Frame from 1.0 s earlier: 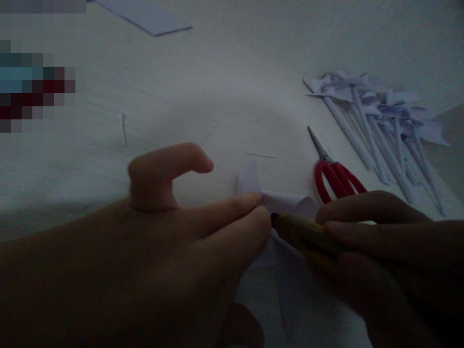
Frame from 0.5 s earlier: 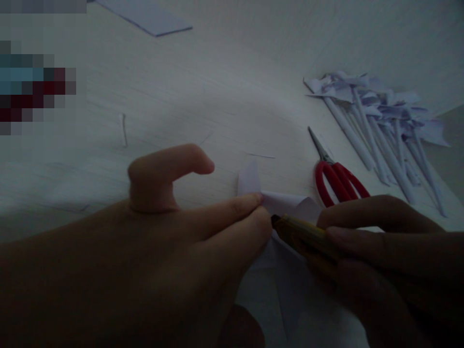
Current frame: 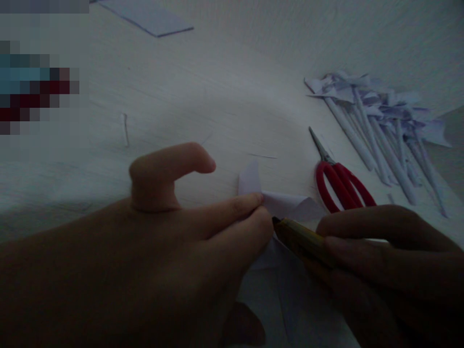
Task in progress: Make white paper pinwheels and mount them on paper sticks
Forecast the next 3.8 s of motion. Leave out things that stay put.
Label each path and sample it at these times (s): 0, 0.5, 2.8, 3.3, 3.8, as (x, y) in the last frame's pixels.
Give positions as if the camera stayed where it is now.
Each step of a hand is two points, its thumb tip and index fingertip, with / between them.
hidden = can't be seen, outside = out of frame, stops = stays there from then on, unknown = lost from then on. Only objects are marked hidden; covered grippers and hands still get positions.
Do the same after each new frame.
yellow utility knife: (339, 272) (319, 272) (358, 258) (364, 253) (373, 229)

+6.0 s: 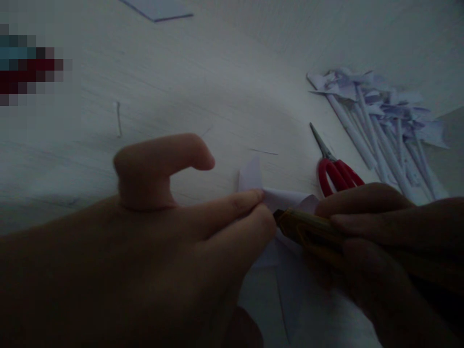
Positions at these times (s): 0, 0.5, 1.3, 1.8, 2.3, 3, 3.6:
right hand: (333, 247)/(333, 239) (346, 249)/(340, 237) (342, 255)/(342, 241) (349, 244)/(335, 232) (361, 249)/(351, 235) (343, 246)/(335, 238) unknown

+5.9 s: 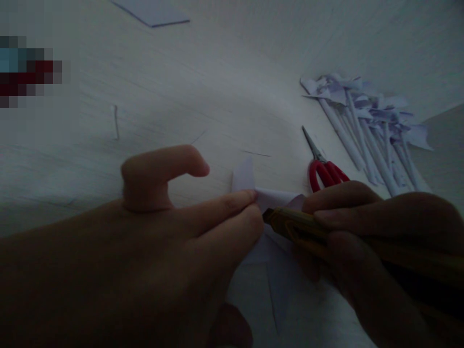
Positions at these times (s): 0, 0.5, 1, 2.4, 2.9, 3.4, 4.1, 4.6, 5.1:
white paper pinwheel head: hidden hidden (269, 233) hidden (270, 227) (274, 240) (273, 233) (276, 232) (278, 237)
small white pin: hidden hidden hidden hidden hidden hidden hidden (289, 223) (277, 217)
right hand: (327, 239)/(342, 236) (328, 228)/(346, 237) (425, 161)/(439, 177) unknown

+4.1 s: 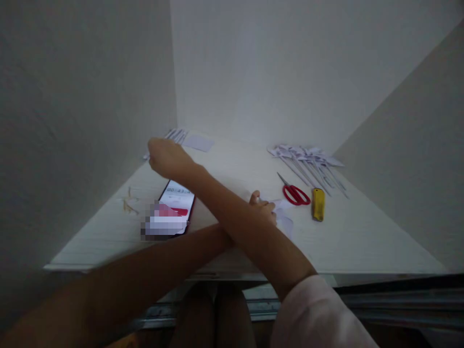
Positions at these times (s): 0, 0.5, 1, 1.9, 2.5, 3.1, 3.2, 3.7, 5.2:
white paper pinwheel head: (280, 216) (280, 212) (281, 213) (281, 215) (282, 213) (281, 210) (281, 211) (282, 213) (282, 201)
small white pin: (146, 158) (281, 205) (278, 207) hidden hidden hidden hidden hidden hidden
left hand: (272, 220)/(267, 220) (276, 220)/(270, 222) (279, 219)/(272, 221) (277, 219)/(272, 221) (275, 212)/(274, 214) (277, 209)/(272, 210) (277, 209)/(272, 210) (275, 208)/(273, 211) (274, 194)/(275, 199)
right hand: (158, 154)/(155, 157) (286, 203)/(281, 205) (282, 205)/(276, 208) (284, 210)/(276, 212) (286, 206)/(279, 213) (285, 206)/(278, 211) (284, 205)/(278, 211) (282, 206)/(280, 213) (281, 196)/(279, 198)

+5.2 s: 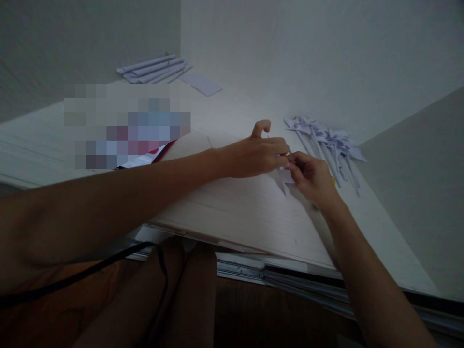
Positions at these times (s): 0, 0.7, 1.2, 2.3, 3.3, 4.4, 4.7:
white paper pinwheel head: (285, 172) (288, 159) (284, 149) (289, 148) (292, 151) (287, 153) (285, 155)
left hand: (277, 159)/(277, 167) (287, 151)/(277, 147) (281, 150)/(271, 155) (290, 148)/(281, 152) (285, 155)/(285, 157) (279, 150)/(280, 155) (280, 155)/(279, 160)
right hand: (286, 166)/(281, 168) (291, 164)/(290, 164) (289, 150)/(285, 154) (298, 148)/(287, 148) (303, 153)/(288, 150) (297, 154)/(296, 153) (297, 158)/(295, 162)

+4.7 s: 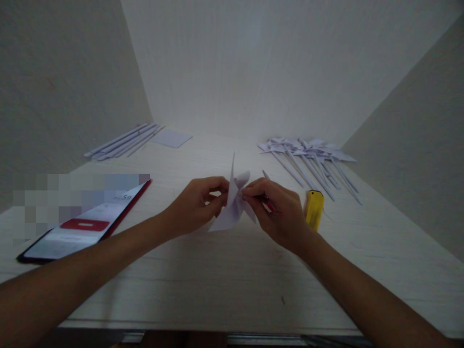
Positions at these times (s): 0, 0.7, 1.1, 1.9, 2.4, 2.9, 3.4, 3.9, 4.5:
white paper pinwheel head: (235, 196) (239, 196) (239, 197) (254, 154) (240, 149) (260, 150) (384, 93) (393, 83) (391, 89)
rolled white paper stick: hidden hidden hidden hidden hidden hidden (264, 153) (271, 156) (253, 142)
left hand: (230, 198)/(232, 202) (234, 197)/(238, 205) (233, 196)/(233, 208) (163, 116)/(174, 120) unknown
right hand: (247, 197)/(244, 202) (250, 197)/(251, 205) (244, 198)/(242, 195) (257, 154)/(257, 149) (244, 148)/(244, 144) (268, 144)/(268, 142) (368, 109)/(367, 109) (370, 104)/(372, 103) (367, 106)/(369, 106)

